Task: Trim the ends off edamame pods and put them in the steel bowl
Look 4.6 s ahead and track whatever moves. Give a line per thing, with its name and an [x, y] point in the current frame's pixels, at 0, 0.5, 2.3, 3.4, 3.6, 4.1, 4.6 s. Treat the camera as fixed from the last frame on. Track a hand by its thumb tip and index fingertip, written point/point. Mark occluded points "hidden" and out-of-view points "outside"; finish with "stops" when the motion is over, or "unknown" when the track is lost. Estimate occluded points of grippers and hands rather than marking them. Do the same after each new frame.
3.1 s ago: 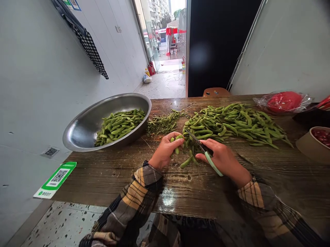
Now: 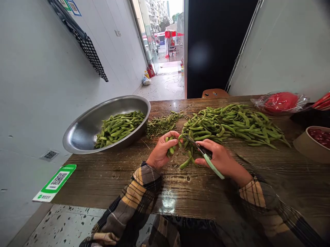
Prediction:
scissors with mint green handles: [202, 153] [203, 151] [206, 143] [207, 148] [206, 151] [204, 153] [204, 151]
handful of green edamame pods: [171, 145] [178, 149] hidden hidden hidden hidden hidden
left hand: [180, 141]/[179, 137] [187, 141]/[188, 146] [118, 106]/[112, 98] [191, 143]/[192, 141] [190, 142]/[190, 144] [192, 148]/[192, 150] [183, 140]/[181, 138]
right hand: [195, 160]/[194, 144] [196, 157]/[195, 145] [201, 147]/[201, 137] [198, 152]/[198, 138] [197, 157]/[196, 143] [198, 159]/[196, 148] [197, 158]/[196, 142]

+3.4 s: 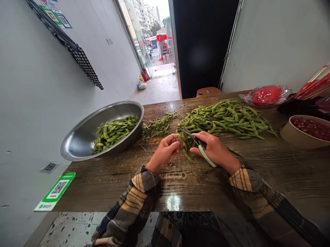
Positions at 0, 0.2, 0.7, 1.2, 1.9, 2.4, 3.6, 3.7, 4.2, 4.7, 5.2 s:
handful of green edamame pods: [181, 141] [180, 141] [178, 145] [176, 138] [179, 142] [182, 152] [174, 141] [170, 138] [174, 140] [170, 141] [177, 136]
left hand: [183, 141]/[184, 140] [181, 141]/[183, 143] [184, 146]/[185, 148] [175, 139]/[174, 138] [177, 139]/[178, 140] [189, 157]/[191, 155] [181, 142]/[180, 142] [175, 138]/[175, 138] [177, 141]/[176, 139] [170, 137]/[169, 137] [185, 136]/[182, 138]
right hand: [191, 149]/[190, 137] [191, 155]/[189, 141] [191, 156]/[189, 146] [190, 155]/[189, 140] [191, 154]/[189, 143] [192, 148]/[191, 137] [190, 153]/[189, 143] [190, 153]/[189, 140] [189, 155]/[188, 141] [189, 152]/[189, 141] [193, 145]/[193, 135]

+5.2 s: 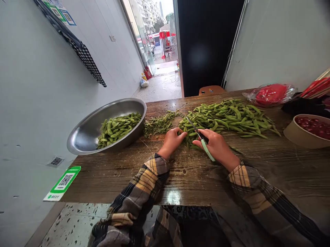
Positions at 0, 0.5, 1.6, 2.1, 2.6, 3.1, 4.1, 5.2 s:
scissors with mint green handles: [201, 139] [200, 140] [198, 147] [198, 145] [196, 146] [197, 143] stops
handful of green edamame pods: [178, 134] [174, 137] [177, 143] [168, 137] [171, 140] [172, 141] [173, 142] [168, 140]
left hand: [186, 134]/[184, 136] [183, 139]/[178, 139] [187, 143]/[186, 144] [175, 135]/[173, 134] [177, 136]/[177, 136] [174, 136]/[173, 136] [180, 137]/[180, 138] [175, 134]/[172, 134]
right hand: [194, 142]/[195, 133] [193, 143]/[194, 134] [191, 152]/[190, 141] [190, 151]/[190, 139] [188, 152]/[188, 139] [190, 147]/[191, 137] [190, 150]/[191, 137] [190, 150]/[190, 136]

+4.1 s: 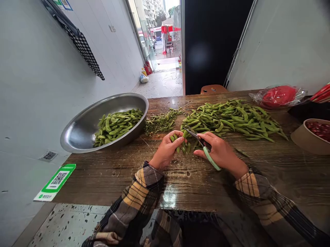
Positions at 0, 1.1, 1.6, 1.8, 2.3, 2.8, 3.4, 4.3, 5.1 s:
handful of green edamame pods: [177, 142] [172, 140] [176, 142] [174, 142] [174, 142] [181, 146] [169, 138] [171, 143] [176, 147]
left hand: [185, 137]/[184, 138] [180, 134]/[176, 133] [184, 137]/[181, 135] [182, 135]/[179, 134] [178, 134]/[176, 133] [189, 150]/[185, 148] [180, 135]/[178, 135] [182, 136]/[180, 134] [183, 138]/[181, 137]
right hand: [195, 151]/[196, 137] [195, 151]/[195, 137] [194, 152]/[194, 138] [194, 152]/[193, 141] [193, 155]/[192, 144] [196, 147]/[196, 136] [194, 155]/[194, 139] stops

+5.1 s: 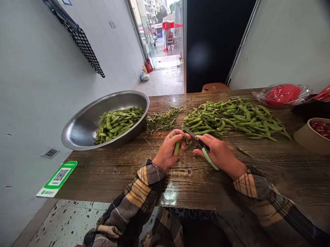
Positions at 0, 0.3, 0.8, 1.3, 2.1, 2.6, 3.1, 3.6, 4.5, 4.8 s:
handful of green edamame pods: [177, 145] [181, 142] [176, 138] [177, 139] [177, 140] [172, 141] [176, 145] [173, 142] [173, 135] [174, 137]
left hand: [184, 136]/[183, 135] [191, 144]/[189, 145] [187, 139]/[185, 140] [189, 138]/[187, 140] [193, 141]/[192, 141] [180, 132]/[178, 132] [188, 137]/[184, 137] [181, 134]/[179, 133] [185, 133]/[183, 134] [187, 136]/[186, 137]
right hand: [194, 151]/[194, 139] [198, 145]/[198, 134] [196, 149]/[197, 136] [195, 152]/[194, 138] [195, 153]/[193, 142] [195, 152]/[195, 137] [194, 152]/[194, 140] [195, 150]/[194, 140] [196, 147]/[197, 136] [196, 154]/[194, 139]

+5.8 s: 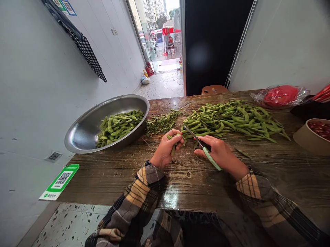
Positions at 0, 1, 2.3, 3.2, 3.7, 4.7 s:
scissors with mint green handles: [202, 145] [199, 149] [202, 147] [201, 147] [199, 148] [206, 140]
handful of green edamame pods: [173, 143] [180, 148] [175, 140] [173, 145] [179, 149] [127, 124]
left hand: [183, 136]/[181, 135] [186, 135]/[185, 141] [186, 139]/[184, 142] [180, 133]/[178, 135] [186, 136]/[184, 140] [133, 113]/[131, 113]
right hand: [195, 151]/[194, 141] [192, 153]/[192, 142] [195, 155]/[194, 140] [195, 153]/[194, 141] [193, 154]/[192, 141] [199, 143]/[198, 133]

